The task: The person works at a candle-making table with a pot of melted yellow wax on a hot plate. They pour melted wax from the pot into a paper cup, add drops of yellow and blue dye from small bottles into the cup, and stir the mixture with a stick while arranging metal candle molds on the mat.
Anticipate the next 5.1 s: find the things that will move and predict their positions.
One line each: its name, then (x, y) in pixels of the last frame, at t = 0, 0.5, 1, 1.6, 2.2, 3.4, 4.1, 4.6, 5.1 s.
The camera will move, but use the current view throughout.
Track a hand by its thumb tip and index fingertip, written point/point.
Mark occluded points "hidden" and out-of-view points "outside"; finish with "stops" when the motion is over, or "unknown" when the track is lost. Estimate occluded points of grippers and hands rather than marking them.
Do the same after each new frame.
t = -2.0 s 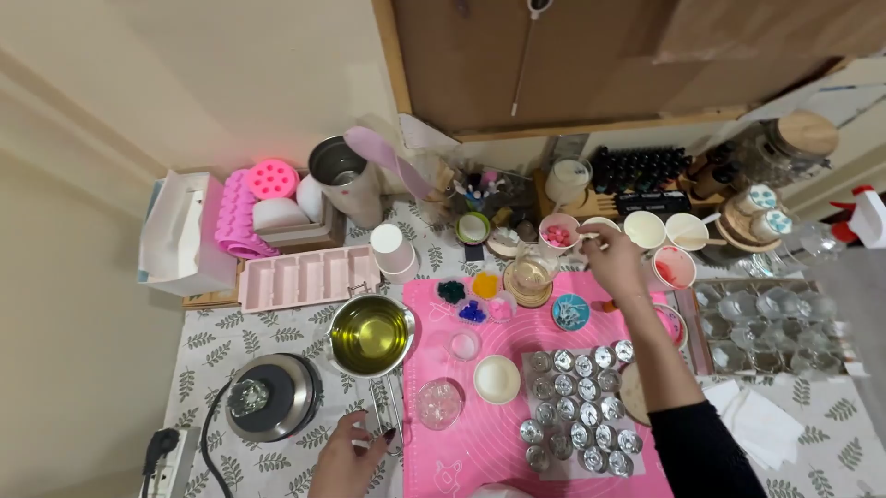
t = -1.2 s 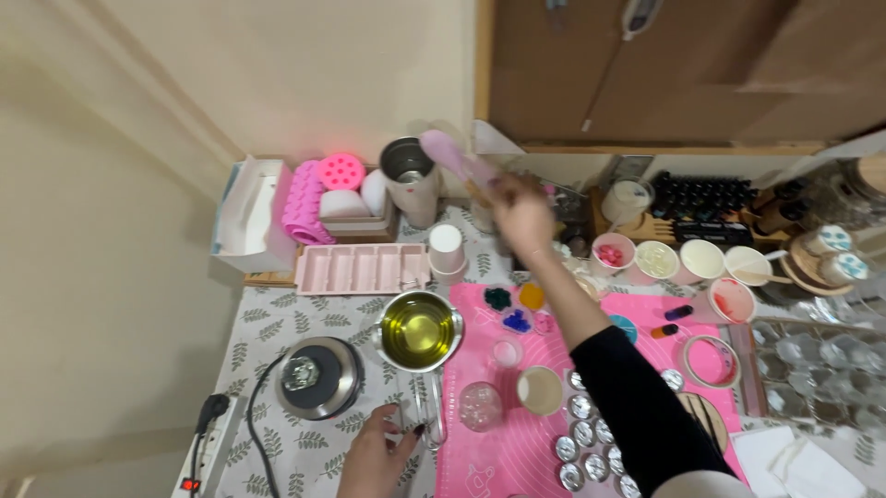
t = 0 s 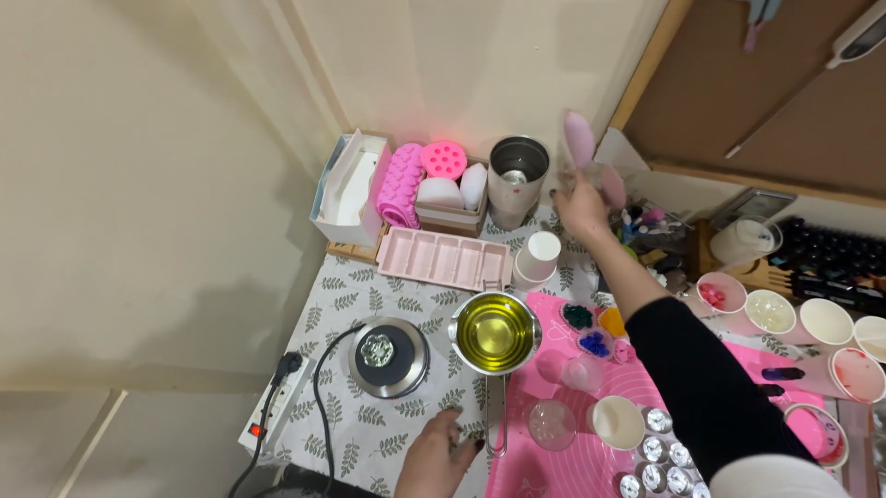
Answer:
thin clear stirring rod: hidden (583, 232) (510, 354) (504, 332) (489, 349) (481, 362) (486, 372) (485, 358) (502, 357)
left hand: (474, 446)/(456, 409) (495, 411)/(499, 407) (488, 415)/(487, 412) (482, 417)/(483, 414) stops
right hand: (558, 193)/(568, 171) (583, 237)/(583, 227) (536, 355)/(529, 347) (523, 344)/(520, 332) (507, 361)/(503, 349) (492, 381)/(491, 366) (496, 392)/(494, 378) (493, 378)/(493, 365) (514, 388)/(512, 374)

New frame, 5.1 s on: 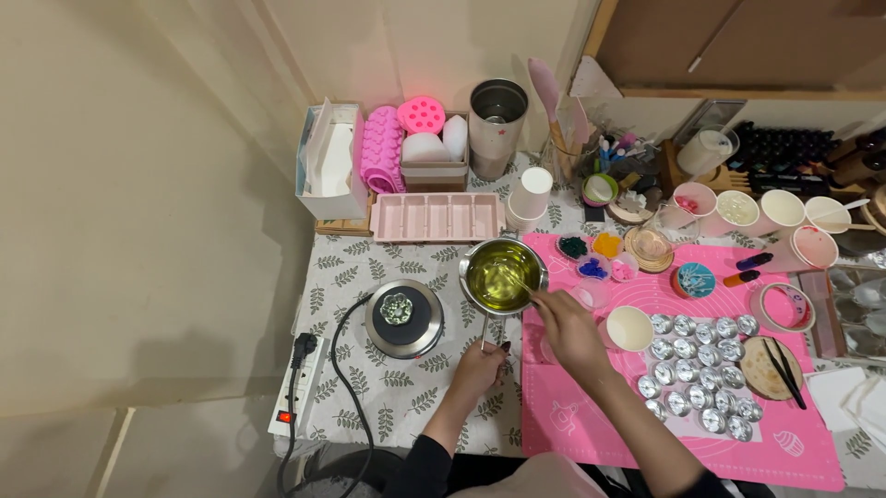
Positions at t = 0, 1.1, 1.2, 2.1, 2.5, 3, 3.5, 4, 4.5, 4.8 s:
thin clear stirring rod: (522, 284) (504, 289) (517, 290) (517, 298) (519, 294) (508, 294) (509, 288) (522, 284) (526, 294) (519, 283)
right hand: (539, 307)/(534, 296) (510, 314)/(509, 302) (518, 317)/(516, 304) (522, 321)/(520, 309) (526, 319)/(524, 309) (521, 313)/(516, 302) (518, 305)/(516, 294) (534, 299)/(531, 288) (534, 306)/(531, 298) (530, 296)/(527, 287)

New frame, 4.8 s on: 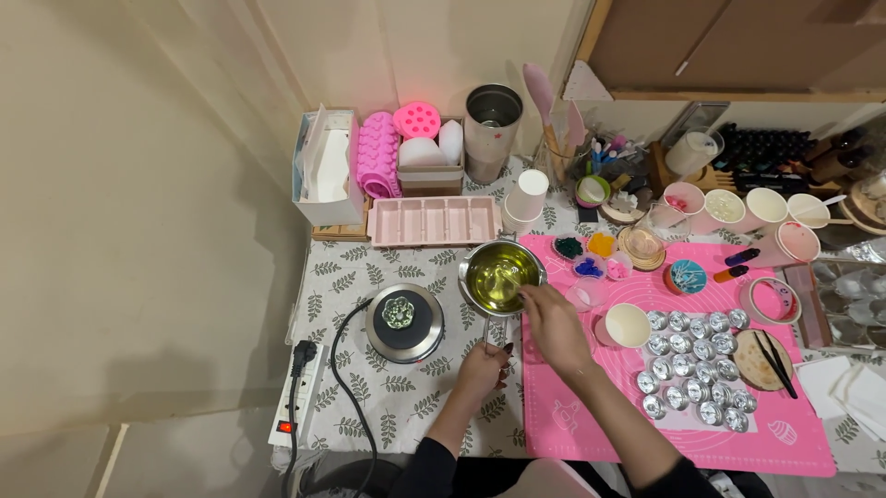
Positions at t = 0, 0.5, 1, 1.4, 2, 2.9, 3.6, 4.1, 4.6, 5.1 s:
thin clear stirring rod: (515, 285) (520, 290) (533, 283) (535, 299) (552, 294) (613, 261) (605, 263) (580, 260) (563, 279) (549, 302)
white paper tissue: (861, 396) (861, 396) (861, 396) (861, 396) (861, 396) outside (695, 393) (562, 382) (492, 311) (510, 266)
left hand: (506, 353)/(503, 356) (505, 353)/(505, 356) (510, 360)/(492, 346) (501, 403)/(487, 395) (501, 399)/(495, 395) (868, 449)/(860, 415) unknown
right hand: (526, 298)/(523, 289) (536, 298)/(533, 287) (564, 294)/(557, 285) (557, 307)/(552, 298) (585, 307)/(575, 298) (641, 265)/(624, 259) (650, 264)/(629, 260) (631, 269)/(612, 266) (613, 294)/(597, 289) (606, 344)/(592, 333)

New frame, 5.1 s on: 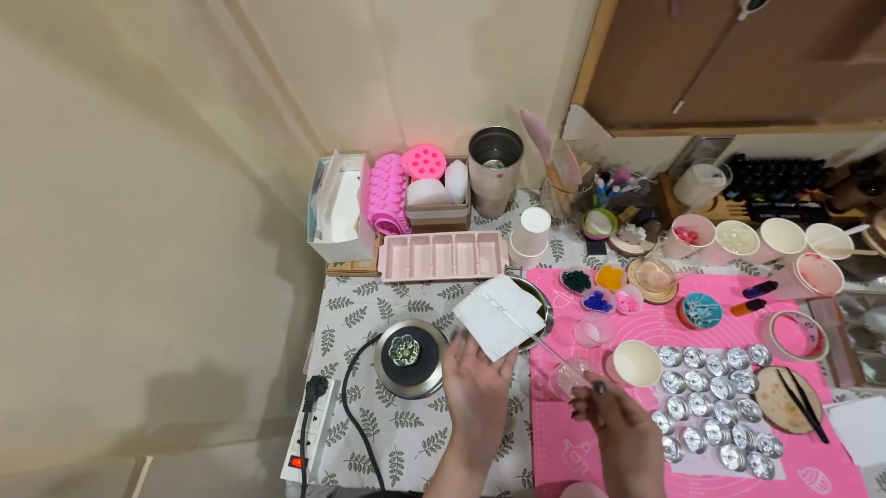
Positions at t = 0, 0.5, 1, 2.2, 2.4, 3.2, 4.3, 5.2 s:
thin clear stirring rod: (545, 346) (517, 381) (520, 387) (613, 423) (695, 420) outside hidden outside
white paper tissue: (498, 315) (501, 316) (481, 291) (559, 318) (632, 337) (649, 343) outside outside
left hand: (461, 339)/(483, 313) (488, 328)/(502, 318) (469, 305)/(479, 303) (564, 334)/(579, 336) (649, 350)/(662, 354) (685, 355)/(693, 351) outside outside
right hand: (603, 391)/(589, 378) (553, 433)/(537, 423) (563, 445)/(550, 453) (633, 469)/(616, 481) (694, 474)/(691, 465) (875, 476)/outside outside outside

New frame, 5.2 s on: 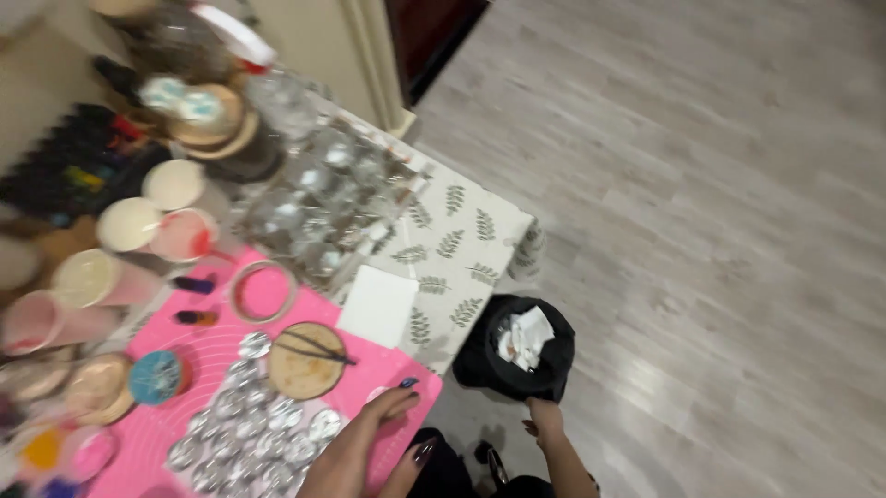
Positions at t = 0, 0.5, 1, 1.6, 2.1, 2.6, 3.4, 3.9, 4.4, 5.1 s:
small translucent plastic cup: outside outside outside outside outside outside outside outside (179, 426) (148, 460)
left hand: (407, 459)/(400, 386) outside outside outside outside outside outside outside outside outside
right hand: (527, 397)/(531, 399) (454, 371)/(460, 340) outside outside outside outside outside outside (187, 451)/(144, 405) outside

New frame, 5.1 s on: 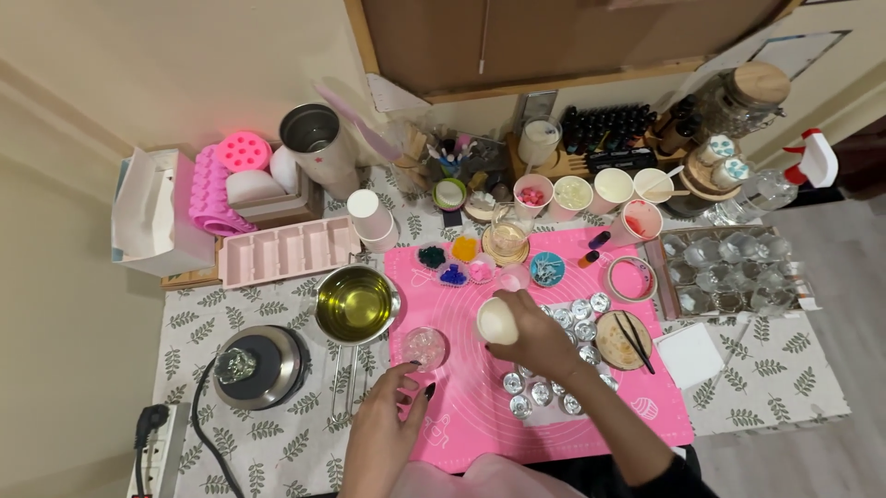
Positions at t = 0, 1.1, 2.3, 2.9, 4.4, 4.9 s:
empty pink paper cup: (498, 321) (467, 304) stops
left hand: (422, 401)/(414, 366) (347, 407)/(312, 385) (373, 365)/(370, 382) stops
right hand: (492, 352)/(496, 295) (479, 364)/(488, 317) (450, 401)/(463, 368) (421, 391)/(440, 334) (420, 375)/(442, 322) (418, 373)/(442, 321)

